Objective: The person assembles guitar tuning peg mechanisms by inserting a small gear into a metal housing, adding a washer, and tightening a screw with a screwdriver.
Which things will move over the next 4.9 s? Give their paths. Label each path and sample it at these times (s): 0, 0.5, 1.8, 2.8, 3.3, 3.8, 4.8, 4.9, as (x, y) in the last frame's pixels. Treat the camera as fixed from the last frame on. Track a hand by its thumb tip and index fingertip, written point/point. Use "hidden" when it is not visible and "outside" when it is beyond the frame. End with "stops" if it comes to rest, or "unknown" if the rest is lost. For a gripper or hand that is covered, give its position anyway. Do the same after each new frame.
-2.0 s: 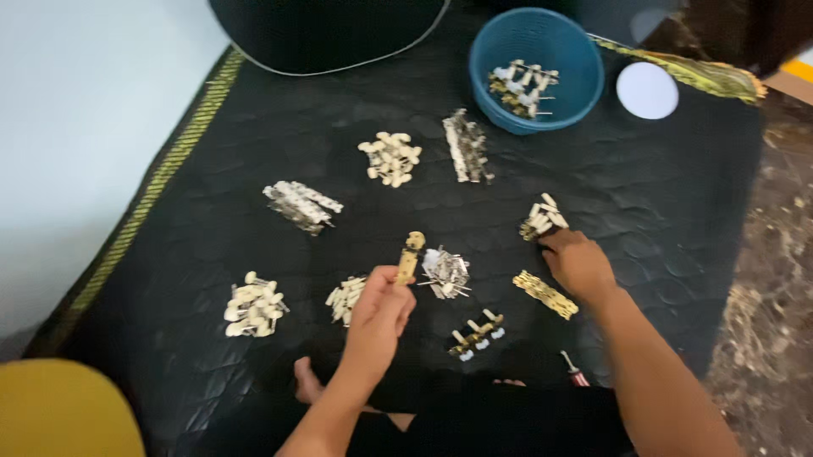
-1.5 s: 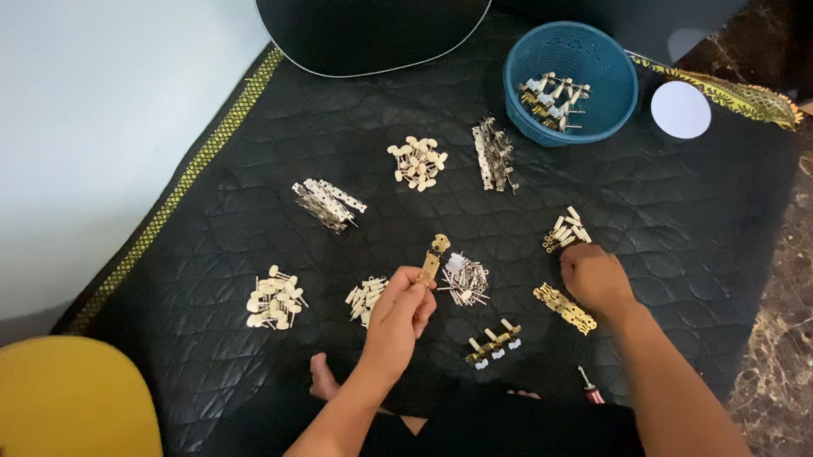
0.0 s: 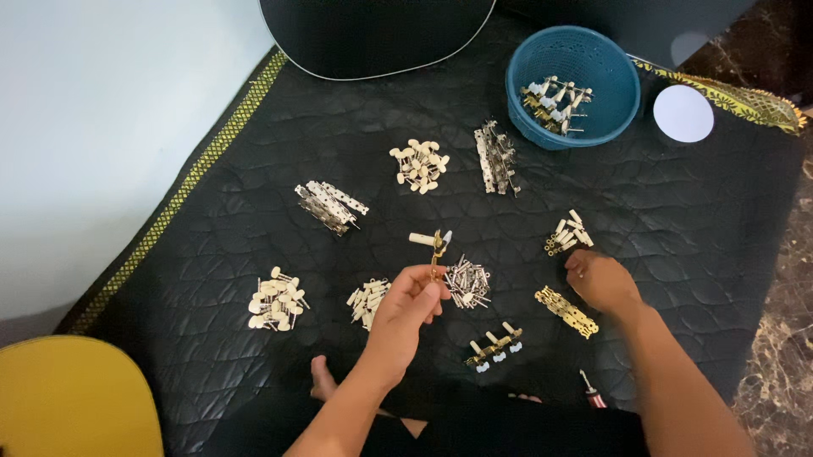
left hand: (433, 284)/(447, 274) (425, 279)/(447, 278) (413, 283)/(434, 288) (414, 282)/(435, 287) (416, 285)/(437, 290) (415, 282)/(437, 288) (421, 285)/(436, 296) (421, 286)/(435, 299)
right hand: (573, 273)/(569, 268) (573, 273)/(568, 267) (602, 256)/(588, 252) (597, 263)/(591, 265) (597, 264)/(584, 262) stops

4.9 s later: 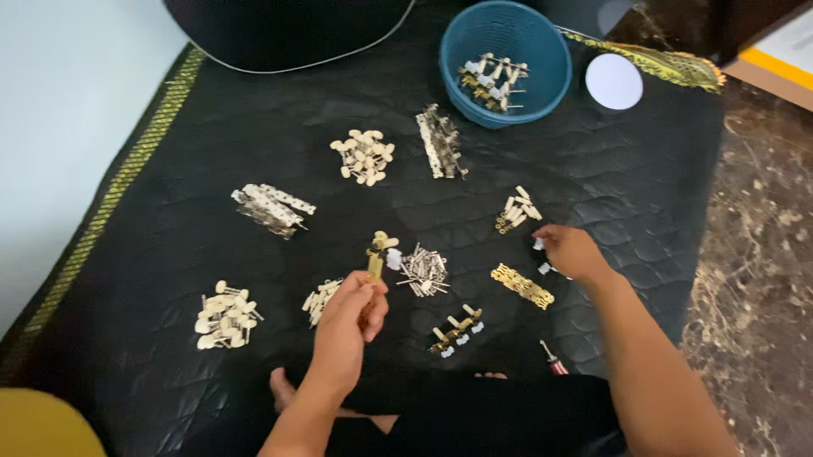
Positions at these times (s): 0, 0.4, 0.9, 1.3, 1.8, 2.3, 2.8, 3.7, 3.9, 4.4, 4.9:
gold tuner plate assembly: (375, 267) (373, 267) (379, 268) (382, 266) (385, 269) (386, 268) (385, 267) (386, 268) (386, 265) (382, 261) (420, 297)
left hand: (368, 284)/(384, 296) (367, 286)/(381, 299) (369, 285)/(388, 296) (378, 283)/(392, 292) (387, 286)/(394, 293) (386, 287)/(395, 294) (386, 285)/(394, 293) (384, 287)/(396, 293) (383, 289)/(396, 288) (385, 292)/(398, 282) (432, 314)/(443, 311)
right hand: (548, 239)/(535, 238) (561, 232)/(548, 226) (532, 248)/(523, 245) (523, 250)/(519, 251) (522, 240)/(524, 244) (537, 244)/(535, 231) (533, 246)/(538, 237) (531, 235)/(526, 243) (517, 244)/(518, 242) (509, 230)/(505, 227) (443, 334)/(434, 334)

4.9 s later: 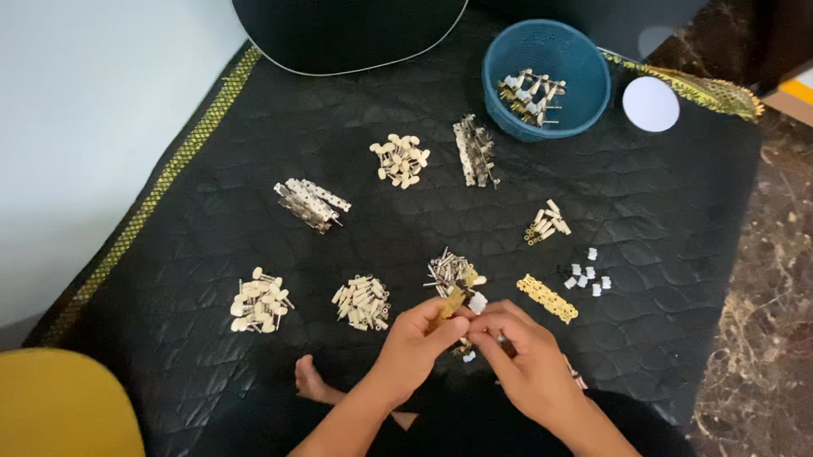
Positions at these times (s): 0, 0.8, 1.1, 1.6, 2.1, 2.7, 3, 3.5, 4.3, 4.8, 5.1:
gold tuner plate assembly: (452, 302) (451, 309) (451, 306) (452, 309) (455, 302) (442, 287) stops
left hand: (463, 319)/(473, 318) (465, 328)/(458, 338) (460, 322)/(465, 334) (464, 326)/(467, 334) (452, 324)/(471, 326) (435, 300)/(449, 308) (433, 291)/(442, 304) (438, 290)/(447, 305) (433, 290)/(448, 298) (432, 290)/(449, 296) (435, 294)/(442, 306)
right hand: (475, 337)/(465, 337) (471, 341)/(473, 336) (472, 344)/(477, 327) (472, 338)/(474, 331) (475, 336)/(478, 330) (552, 272)/(550, 273) (553, 282)/(547, 287) (555, 270)/(546, 267) (615, 253)/(602, 246) (555, 264)/(541, 261) (533, 256)/(525, 247)

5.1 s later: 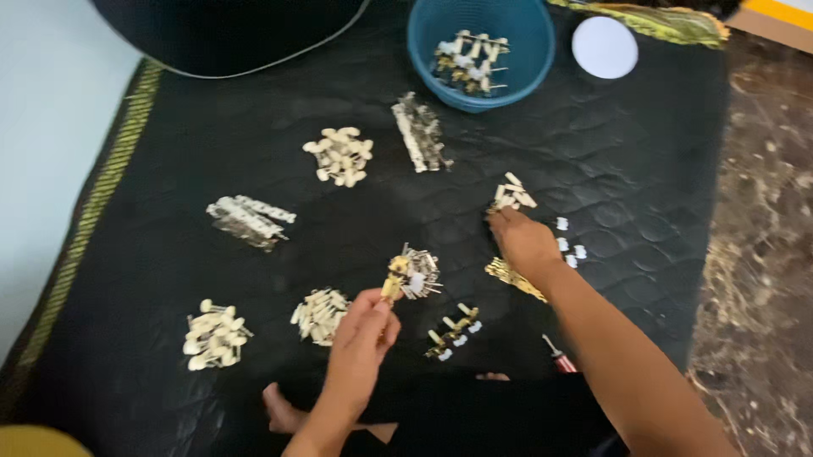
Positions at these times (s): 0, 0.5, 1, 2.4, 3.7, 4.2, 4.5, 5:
gold tuner plate assembly: (391, 287) (386, 288) (401, 300) (396, 295) (404, 310) (405, 310) (403, 309) (398, 318)
tuning key with pearl-white button: (563, 244) (563, 244) (563, 244) hidden (422, 322) (414, 327) (414, 330) (412, 339)
left hand: (385, 302)/(395, 313) (381, 306)/(394, 311) (391, 317)/(405, 314) (385, 314)/(403, 317) (392, 329)/(412, 327) (392, 336)/(412, 317) (387, 335)/(408, 320) (383, 343)/(407, 326)
right hand: (499, 230)/(491, 222) (491, 211)/(493, 212) (466, 292)/(462, 288) (544, 244)/(534, 238) (427, 331)/(426, 318) (425, 335)/(416, 321) (426, 335)/(418, 322) (423, 347)/(411, 333)

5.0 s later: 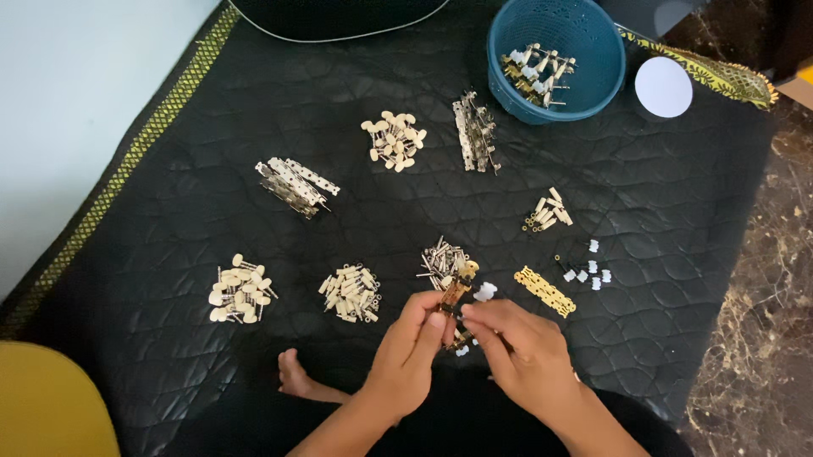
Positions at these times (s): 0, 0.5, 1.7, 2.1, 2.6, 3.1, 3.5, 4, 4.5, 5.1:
gold tuner plate assembly: (452, 296) (454, 302) (448, 293) (449, 290) (447, 285) (448, 290) (458, 295) (457, 309) (471, 311) (472, 309)
tuning key with pearl-white button: (467, 317) (465, 325) (458, 318) (457, 314) (458, 309) (460, 309) (471, 315) (474, 321) (483, 329) (482, 334)
left hand: (438, 316)/(457, 306) (440, 324)/(460, 307) (443, 305)/(454, 313) (444, 303)/(455, 311) (443, 299)/(455, 307) (444, 304)/(457, 307) (455, 310)/(468, 314) (461, 319)/(473, 312) (469, 328)/(479, 323) (471, 326)/(481, 329)
right hand: (473, 327)/(465, 312) (473, 331)/(467, 316) (570, 269)/(553, 261) (572, 269)/(558, 262) (559, 256)/(552, 252) (558, 244)/(555, 239) (511, 304)/(504, 297) (483, 308)/(466, 299) (486, 313)/(476, 304) (482, 314)/(473, 310)

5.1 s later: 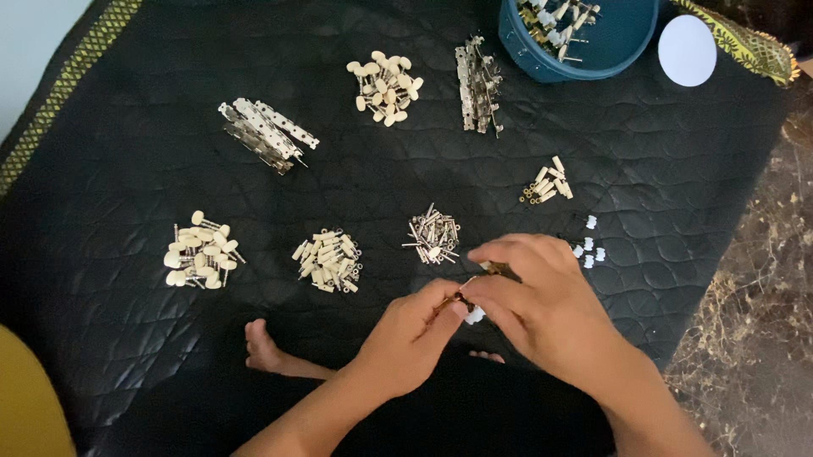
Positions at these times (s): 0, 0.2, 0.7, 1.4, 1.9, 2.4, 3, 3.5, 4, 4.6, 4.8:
gold tuner plate assembly: (465, 288) (456, 282) (448, 271) (448, 270) (446, 266) (450, 274) (443, 276) (431, 265) (448, 268) (417, 287) (422, 290)
tuning key with pearl-white button: (474, 315) (466, 306) (462, 294) (458, 295) (456, 288) (455, 282) (452, 283) (444, 281) (459, 292) (404, 304) (407, 306)
cream string roller post: (564, 188) (564, 188) (564, 188) (564, 188) (564, 188) (564, 188) (564, 188) (564, 187) (589, 166) (454, 294) (446, 300)
left hand: (462, 306)/(472, 308) (451, 297)/(465, 297) (443, 287)/(457, 290) (435, 286)/(446, 299) (439, 285)/(451, 289) (445, 294)/(454, 280) (444, 294)/(446, 283) (436, 277)/(437, 270) (440, 280)/(450, 268) (406, 268)/(427, 288) (420, 276)/(431, 295)
right hand: (477, 296)/(468, 291) (534, 257)/(529, 258) (551, 227)/(541, 236) (534, 242)/(530, 239) (569, 209)/(561, 206) (581, 214)/(572, 212) (645, 215)/(631, 223) (567, 201)/(572, 195) (595, 179)/(589, 178) (460, 304)/(462, 306) (454, 311)/(452, 305)

